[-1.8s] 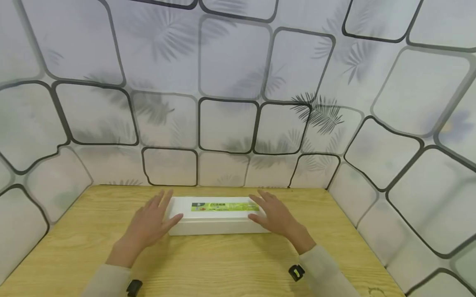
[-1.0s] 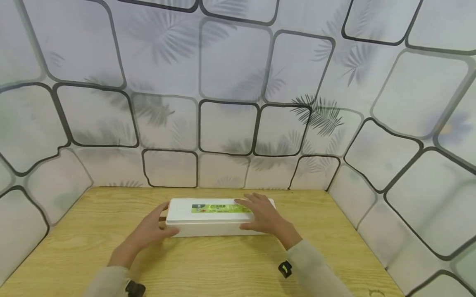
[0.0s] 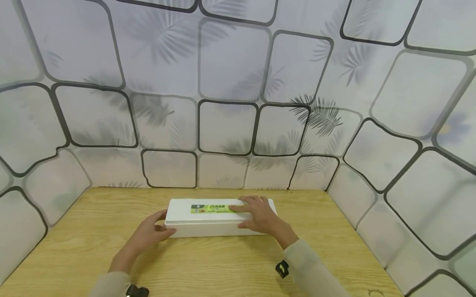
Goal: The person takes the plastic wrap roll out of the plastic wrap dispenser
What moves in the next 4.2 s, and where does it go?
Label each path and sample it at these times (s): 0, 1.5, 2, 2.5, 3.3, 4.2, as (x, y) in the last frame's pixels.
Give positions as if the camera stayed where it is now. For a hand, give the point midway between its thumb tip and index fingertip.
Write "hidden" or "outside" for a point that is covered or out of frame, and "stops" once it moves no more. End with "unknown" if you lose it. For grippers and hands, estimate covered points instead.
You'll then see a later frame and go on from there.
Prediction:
white dispenser lid with green label: (221, 210) (238, 199) (254, 195) (271, 192) (289, 193) (300, 197)
right hand: (233, 216) (250, 207) (265, 203) (280, 202) (297, 202) (307, 204)

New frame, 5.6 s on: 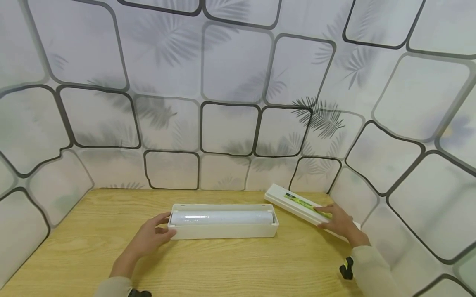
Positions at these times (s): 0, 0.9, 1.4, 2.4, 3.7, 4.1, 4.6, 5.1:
right hand: (316, 217) (319, 222) (319, 222) (297, 210) (256, 208) (247, 211) (243, 214) (239, 216)

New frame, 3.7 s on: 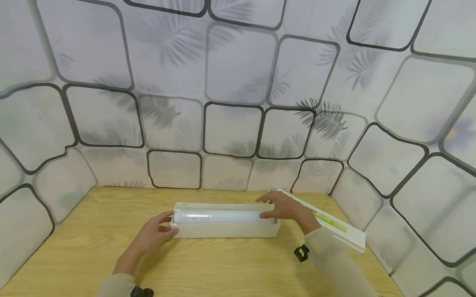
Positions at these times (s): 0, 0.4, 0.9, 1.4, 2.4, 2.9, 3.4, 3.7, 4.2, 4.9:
right hand: (258, 208) (249, 211) (245, 214) (241, 216) (240, 216) (239, 215) (239, 214) (239, 213) (240, 209) (246, 207)

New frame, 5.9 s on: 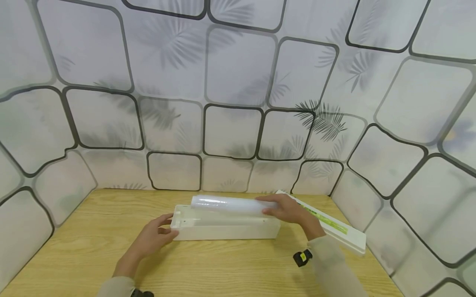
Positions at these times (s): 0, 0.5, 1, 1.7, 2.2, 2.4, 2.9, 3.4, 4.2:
plastic wrap roll: (242, 206) (253, 204) (263, 202) (277, 199) (285, 200) (287, 200) (290, 203) (291, 206) (291, 213)
right hand: (259, 206) (269, 204) (277, 203) (290, 201) (297, 200) (299, 201) (301, 204) (302, 206) (302, 213)

